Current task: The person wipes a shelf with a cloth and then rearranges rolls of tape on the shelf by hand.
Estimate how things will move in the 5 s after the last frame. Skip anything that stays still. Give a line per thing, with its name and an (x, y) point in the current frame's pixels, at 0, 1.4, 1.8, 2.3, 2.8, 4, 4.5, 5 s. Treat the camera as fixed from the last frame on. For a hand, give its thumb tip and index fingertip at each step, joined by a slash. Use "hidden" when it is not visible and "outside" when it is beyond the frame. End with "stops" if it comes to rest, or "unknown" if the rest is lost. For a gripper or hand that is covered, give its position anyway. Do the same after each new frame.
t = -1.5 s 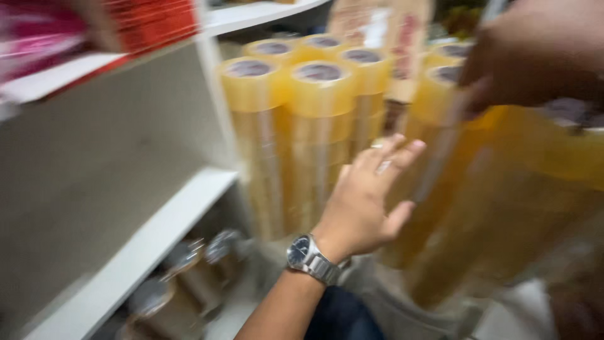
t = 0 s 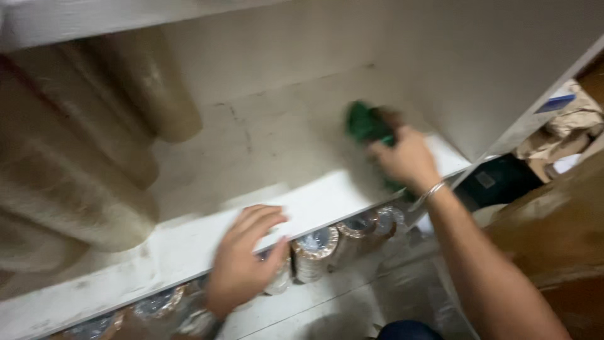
green cloth: (372, 134) (407, 126) (303, 180) (327, 158) (367, 115) (349, 162) (355, 125) (377, 134)
left hand: (288, 243)/(288, 225) (225, 235)/(222, 218) stops
right hand: (372, 153)/(387, 147) (412, 150)/(438, 144) (303, 199)/(295, 173) (330, 180)/(317, 153) (369, 130)/(365, 111) (358, 184)/(354, 162) (359, 142)/(357, 124) (380, 152)/(391, 152)

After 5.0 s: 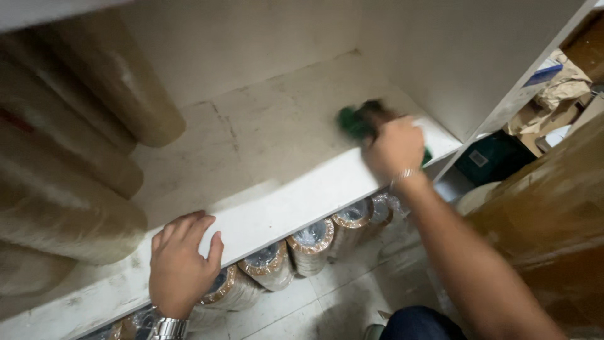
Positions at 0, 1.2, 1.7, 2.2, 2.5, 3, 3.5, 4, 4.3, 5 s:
green cloth: (365, 124) (339, 109) (384, 86) (335, 97) (374, 69) (303, 94) (346, 61) (352, 62) (311, 65) (323, 65)
right hand: (370, 142)/(382, 140) (339, 126)/(336, 104) (389, 103)/(389, 82) (340, 117)/(335, 91) (371, 85)/(379, 73) (316, 117)/(305, 95) (348, 81)/(353, 57) (346, 80)/(355, 60) (311, 84)/(313, 72) (326, 80)/(326, 80)

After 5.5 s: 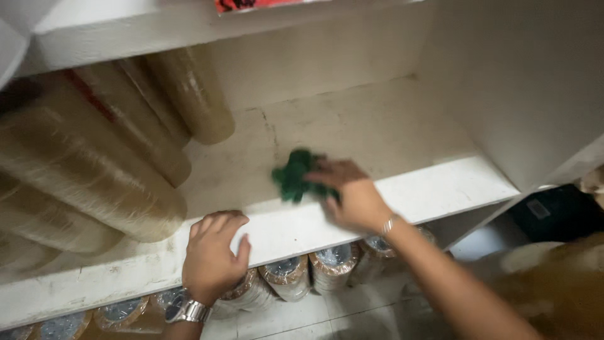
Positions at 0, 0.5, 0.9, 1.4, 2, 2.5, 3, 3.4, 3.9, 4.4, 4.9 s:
green cloth: (302, 177) (326, 243) (306, 255) (217, 175) (279, 221) (286, 205) (222, 165) (299, 205) (247, 159) (292, 184) (263, 242)
left hand: (247, 244)/(249, 226) (255, 244)/(257, 231) (305, 254)/(306, 228) (241, 190)/(205, 147) (279, 251)/(280, 223) (298, 237)/(290, 215) (236, 186)/(219, 161) (313, 238)/(302, 205) (256, 186)/(237, 154) (300, 208)/(288, 190) (265, 266)/(257, 227)
right hand: (332, 204)/(307, 182) (346, 252)/(335, 219) (329, 258)/(324, 240) (348, 237)/(348, 223) (367, 228)/(371, 214) (383, 220)/(384, 210) (391, 219)/(391, 210) (390, 220)/(392, 209) (399, 219)/(401, 209) (384, 217)/(388, 203) (258, 271)/(260, 220)

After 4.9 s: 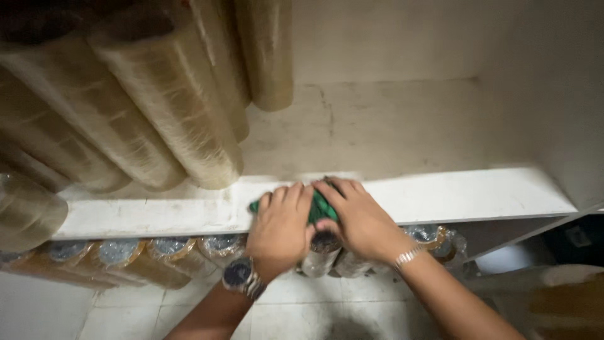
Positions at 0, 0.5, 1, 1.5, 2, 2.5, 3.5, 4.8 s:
green cloth: (317, 207) (301, 133) (313, 184) (312, 166) (321, 185) (320, 144) (354, 155) (399, 210)
left hand: (315, 229)/(312, 193) (297, 151)/(295, 122) (307, 207)/(306, 177) (310, 186)/(303, 155) (321, 206)/(318, 176) (315, 160)/(307, 130) (342, 177)/(343, 142) (390, 229)/(395, 190)
right hand: (312, 231)/(317, 186) (300, 146)/(303, 122) (316, 200)/(317, 169) (317, 181)/(317, 155) (326, 206)/(325, 172) (328, 157)/(321, 132) (362, 175)/(357, 139) (411, 234)/(403, 194)

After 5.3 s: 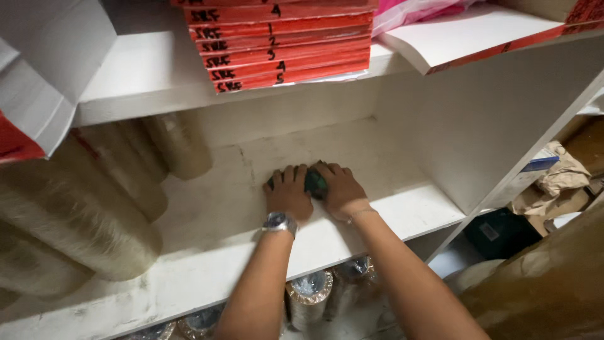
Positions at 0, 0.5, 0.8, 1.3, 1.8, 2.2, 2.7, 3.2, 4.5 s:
green cloth: (314, 183) (343, 240) (336, 190) (352, 246) (410, 174) (322, 227) (344, 173) (393, 186) (359, 169)
left hand: (310, 197)/(304, 174) (340, 262)/(333, 226) (335, 210)/(329, 177) (344, 271)/(350, 232) (270, 265)/(267, 238) stops
right hand: (325, 197)/(316, 171) (356, 264)/(343, 226) (332, 212)/(338, 180) (358, 274)/(361, 237) (406, 199)/(418, 195) (340, 260)/(332, 222) (350, 196)/(349, 169) (401, 209)/(407, 188) (348, 186)/(365, 171)

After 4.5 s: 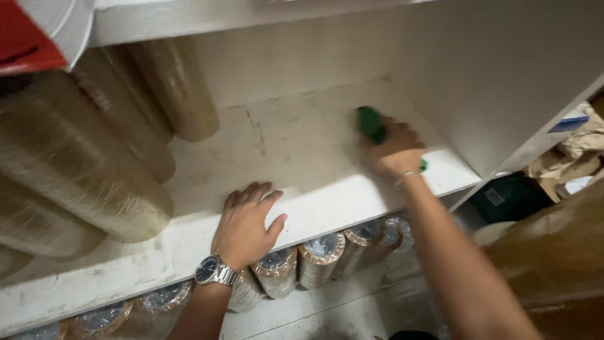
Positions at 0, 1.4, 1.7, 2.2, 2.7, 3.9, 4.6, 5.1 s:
green cloth: (375, 128) (324, 162) (408, 122) (309, 181) (412, 110) (347, 88) (290, 233) (330, 100)
left hand: (285, 221)/(282, 197) (286, 221)/(282, 198) (270, 211)/(258, 191) (261, 213)/(253, 193) (259, 218)/(252, 193) (284, 253)/(248, 191) (241, 210)/(233, 188) (263, 216)/(248, 196)
right hand: (363, 146)/(380, 131) (333, 181)/(340, 158) (406, 149)/(420, 124) (317, 204)/(322, 186) (403, 120)/(418, 110) (350, 103)/(356, 97) (306, 257)/(281, 225) (325, 115)/(334, 100)

